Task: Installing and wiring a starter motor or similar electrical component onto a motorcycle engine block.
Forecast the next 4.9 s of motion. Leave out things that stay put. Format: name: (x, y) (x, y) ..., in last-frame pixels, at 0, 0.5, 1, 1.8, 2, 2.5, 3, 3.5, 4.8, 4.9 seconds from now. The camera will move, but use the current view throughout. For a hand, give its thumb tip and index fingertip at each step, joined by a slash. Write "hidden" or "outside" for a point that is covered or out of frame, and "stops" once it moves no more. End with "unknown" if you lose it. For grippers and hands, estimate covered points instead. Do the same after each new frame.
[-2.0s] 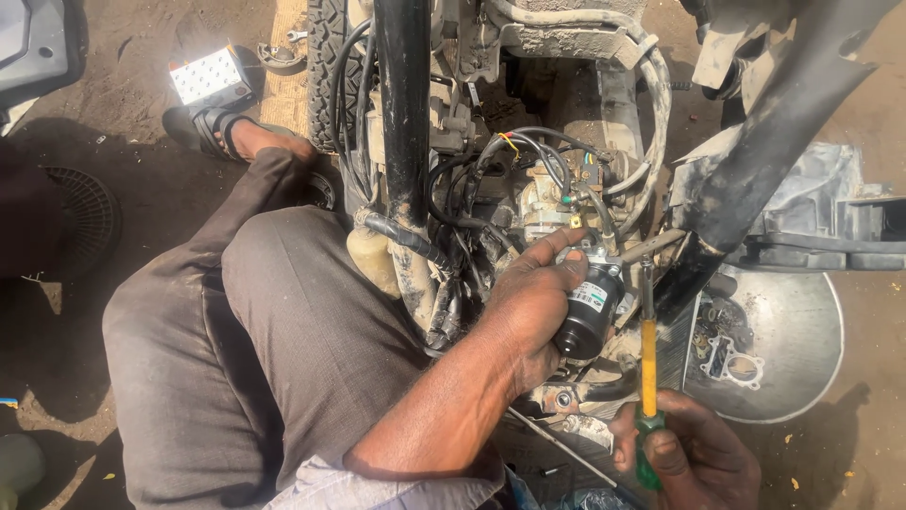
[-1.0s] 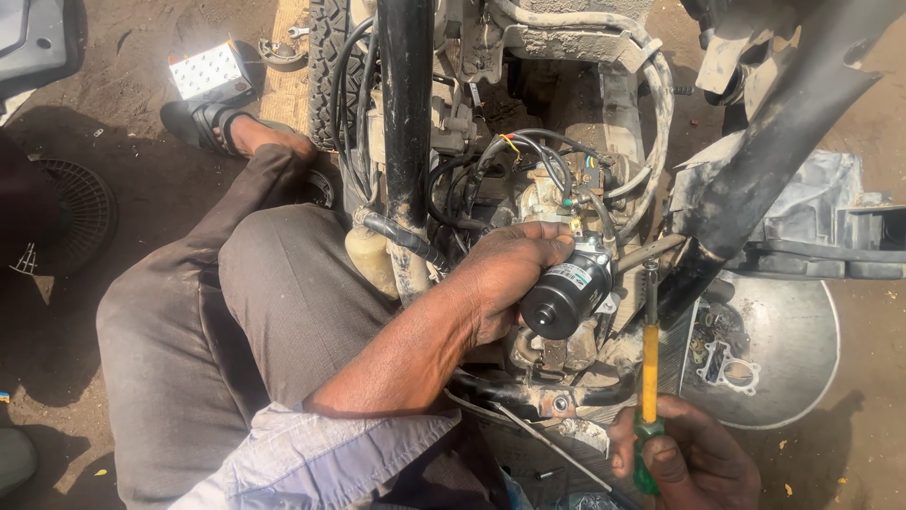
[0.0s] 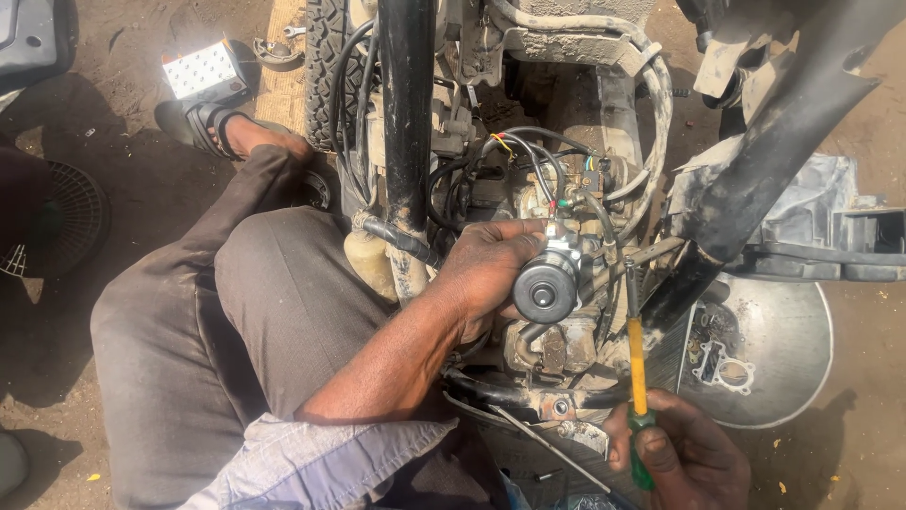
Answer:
black cylindrical starter motor: (549, 285) (556, 297) (552, 299) (558, 291) (551, 289) (557, 283) (558, 284) (558, 286) (566, 296) (567, 295)
yellow-shaft screwdriver with green handle: (637, 371) (611, 352) (609, 344) (621, 340) (622, 337) (633, 354) (639, 357) (634, 355) (641, 386) (639, 396)
black cable with red-collared ring terminal: (553, 164) (540, 172) (540, 170) (544, 168) (543, 170) (547, 169) (545, 170) (548, 171) stops
left hand: (538, 238)/(558, 233) (541, 242)/(541, 225) (539, 242)/(542, 221) (542, 238)/(540, 222) (543, 232)/(542, 226) (543, 237)/(537, 224) (546, 237)/(537, 226) (550, 233)/(550, 216) (553, 255)/(542, 231) (557, 252)/(544, 232)
right hand: (656, 436)/(654, 396) (641, 407)/(632, 373) (641, 394)/(632, 363) (651, 397)/(653, 378) (656, 394)/(657, 378) (687, 399)/(672, 394) (676, 430)/(681, 412) (671, 426)/(689, 411) (706, 439)/(664, 462) (682, 470)/(662, 457)

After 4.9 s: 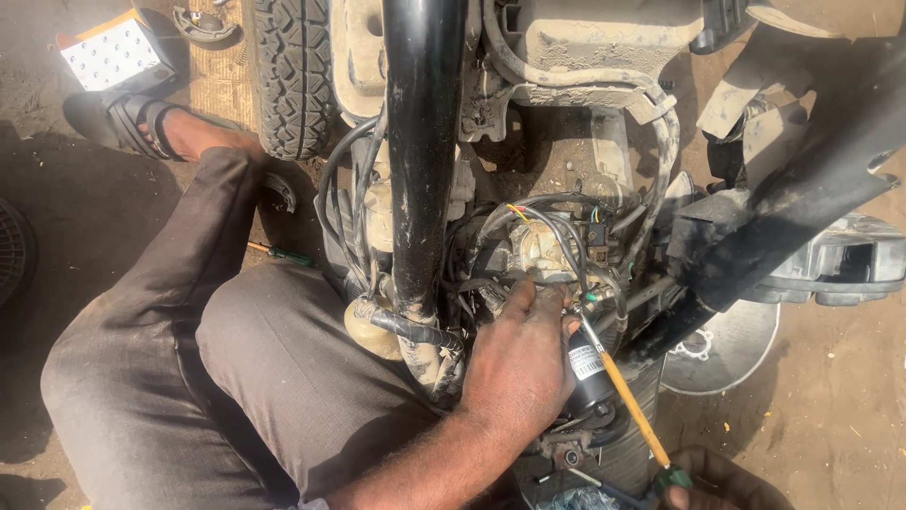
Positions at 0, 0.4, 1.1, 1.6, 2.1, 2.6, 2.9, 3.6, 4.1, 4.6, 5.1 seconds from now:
black cylindrical starter motor: (586, 371) (579, 367) (564, 378) (561, 379) (560, 378) (565, 379) (564, 383) (562, 375) (563, 366) (550, 357) (533, 365)
yellow-shaft screwdriver with green handle: (636, 414) (637, 412) (621, 418) (610, 423) (567, 460) (527, 494) stops
left hand: (573, 326)/(555, 295) (570, 316)/(553, 290) (558, 313)/(559, 293) (561, 315)/(561, 303) (560, 316)/(561, 301) (566, 317)/(563, 302) (565, 316)/(562, 299) (564, 314)/(566, 297) (564, 318)/(562, 304) (556, 308)/(560, 295) (568, 269)/(560, 296)
right hand: (677, 484)/(656, 466) (678, 464)/(689, 456) (656, 484)/(645, 464) (646, 484)/(650, 463) unknown

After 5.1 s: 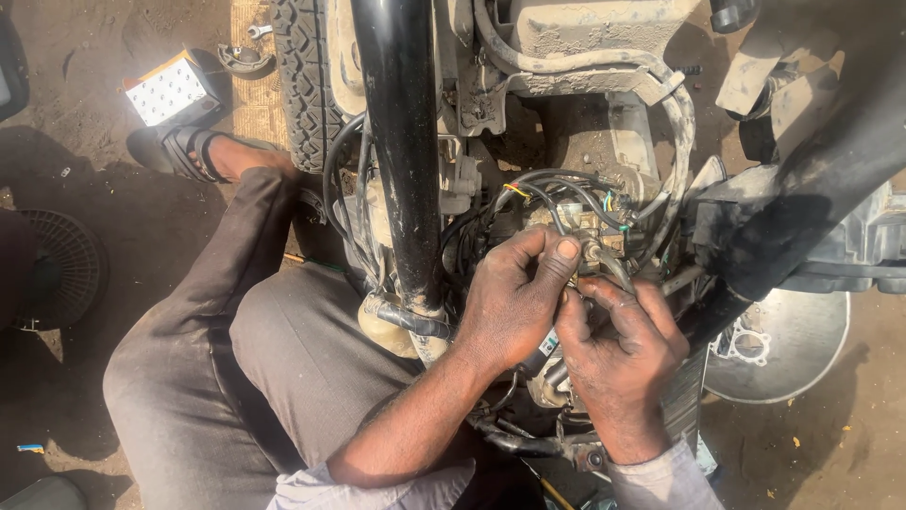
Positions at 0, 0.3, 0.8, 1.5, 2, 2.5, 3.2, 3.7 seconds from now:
black cylindrical starter motor: (542, 346) (538, 337) (535, 322) (540, 315) (535, 320) (531, 325) stops
left hand: (574, 246)/(569, 276) (579, 249)/(560, 281) (577, 246)/(554, 268) (579, 251)/(562, 273) (583, 264)/(557, 279) (575, 266)/(553, 280) (570, 261)/(566, 269) (539, 299)/(559, 272)
right hand: (569, 295)/(588, 277) (562, 294)/(585, 290) (552, 288)/(577, 272) (552, 289)/(579, 279) (551, 301)/(579, 281) (539, 293)/(575, 284) (556, 288)/(578, 275) (556, 292)/(587, 290)

